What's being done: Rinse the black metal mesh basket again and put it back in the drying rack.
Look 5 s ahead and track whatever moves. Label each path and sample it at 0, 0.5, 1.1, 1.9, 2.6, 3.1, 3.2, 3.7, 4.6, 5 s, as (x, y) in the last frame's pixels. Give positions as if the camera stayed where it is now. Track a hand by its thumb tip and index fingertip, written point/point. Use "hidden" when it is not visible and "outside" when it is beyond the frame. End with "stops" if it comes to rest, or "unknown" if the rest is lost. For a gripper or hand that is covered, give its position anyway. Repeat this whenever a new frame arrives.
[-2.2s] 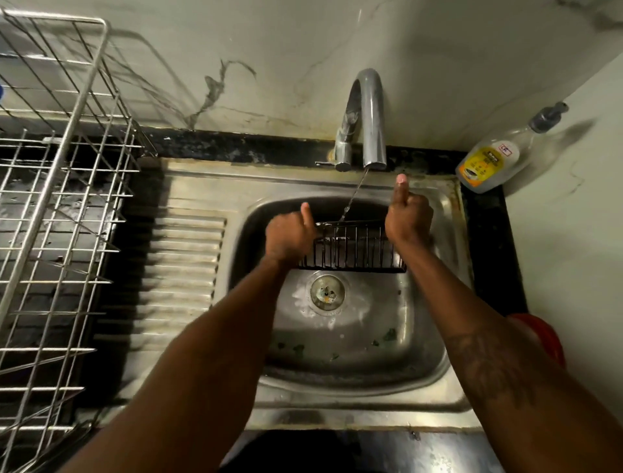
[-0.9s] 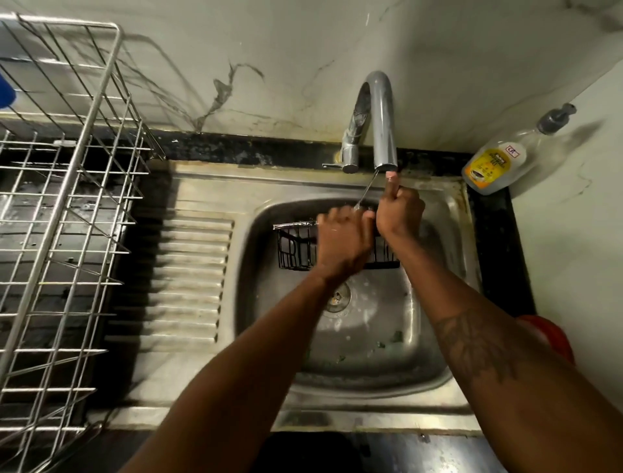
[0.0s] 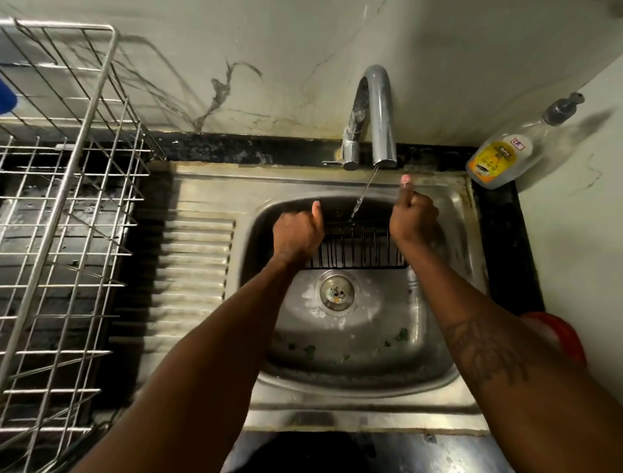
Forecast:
black wire mesh basket: (352, 246) (349, 245) (359, 232) (351, 245) (356, 247) (367, 243) (356, 241) (355, 246) (353, 243) (358, 246)
left hand: (313, 204)/(308, 236) (347, 193)/(337, 214) (340, 161)/(335, 196) (377, 206)/(362, 220) (387, 206)/(374, 223) (370, 207)/(358, 212) (353, 203)/(342, 213) (340, 171)/(346, 196) (349, 183)/(348, 222) (408, 198)/(396, 220)
right hand: (411, 179)/(400, 212) (354, 196)/(350, 219) (387, 166)/(365, 196) (397, 166)/(380, 207) (408, 169)/(390, 202) (415, 163)/(397, 198) (405, 162)/(389, 197) (356, 174)/(361, 195) (369, 177)/(371, 199) (408, 193)/(402, 206)

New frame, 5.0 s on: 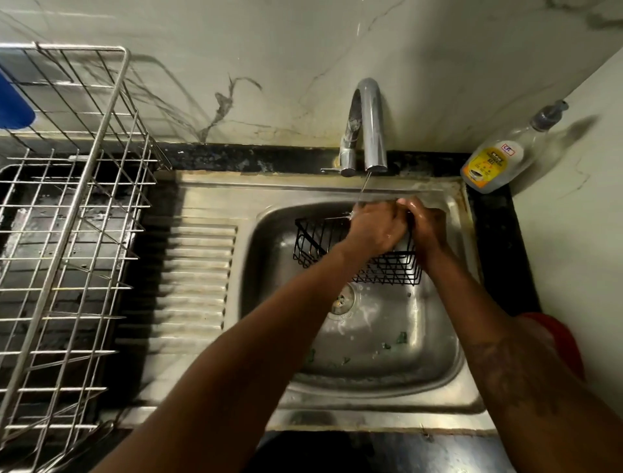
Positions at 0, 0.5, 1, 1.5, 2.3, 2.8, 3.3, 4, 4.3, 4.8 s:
black wire mesh basket: (356, 250) (366, 249) (359, 260) (366, 250) (327, 241) (329, 251) (341, 254) (343, 246) (344, 242) (336, 258)
chrome faucet lever handle: (334, 171) (334, 171) (334, 171) (334, 171) (334, 171) (334, 171) (334, 171) (336, 169) (349, 171) (358, 183)
left hand: (403, 202)/(392, 224) (301, 212)/(310, 229) (315, 204)/(316, 225) (294, 222)/(310, 225) (271, 250)/(283, 257) (263, 241)/(287, 259) (312, 247)/(294, 251) (308, 234)/(296, 247) (305, 234)/(296, 243) (296, 256)/(289, 258)
right hand: (403, 197)/(398, 210) (432, 204)/(430, 237) (439, 246)/(412, 256) (409, 232)/(394, 255) (388, 187)/(382, 225) (382, 217)/(374, 212) (393, 209)/(387, 214) (335, 188)/(323, 164) (348, 176)/(348, 153) (404, 217)/(391, 224)

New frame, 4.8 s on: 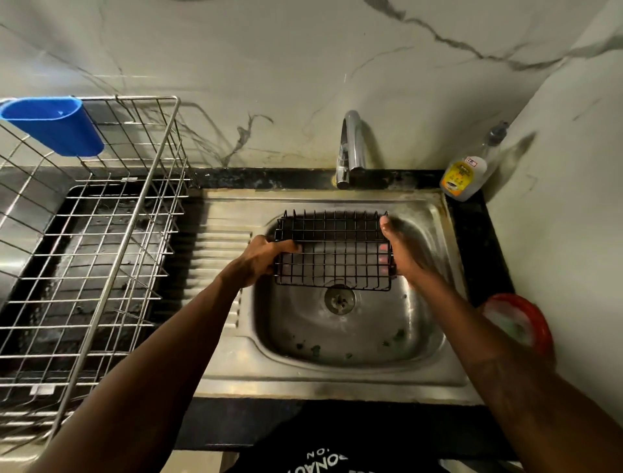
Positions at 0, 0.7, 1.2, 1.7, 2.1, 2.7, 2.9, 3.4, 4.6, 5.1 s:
black wire mesh basket: (333, 251) (351, 274) (348, 297) (345, 234) (343, 281) (336, 290) (326, 279) (260, 255) (39, 255) (76, 262)
left hand: (300, 248)/(294, 253) (315, 246)/(310, 267) (321, 264)/(305, 294) (301, 217)/(296, 225) (307, 246)/(299, 272) (305, 246)/(300, 276) (290, 245)/(289, 274) (196, 244)/(205, 270) outside (48, 282)/(51, 301)
right hand: (386, 213)/(379, 224) (387, 232)/(397, 253) (381, 259)/(397, 279) (399, 215)/(409, 206) (387, 242)/(393, 257) (382, 244)/(388, 262) (373, 234)/(378, 248) (297, 182)/(305, 197) (15, 191)/(58, 188) (56, 202)/(93, 209)

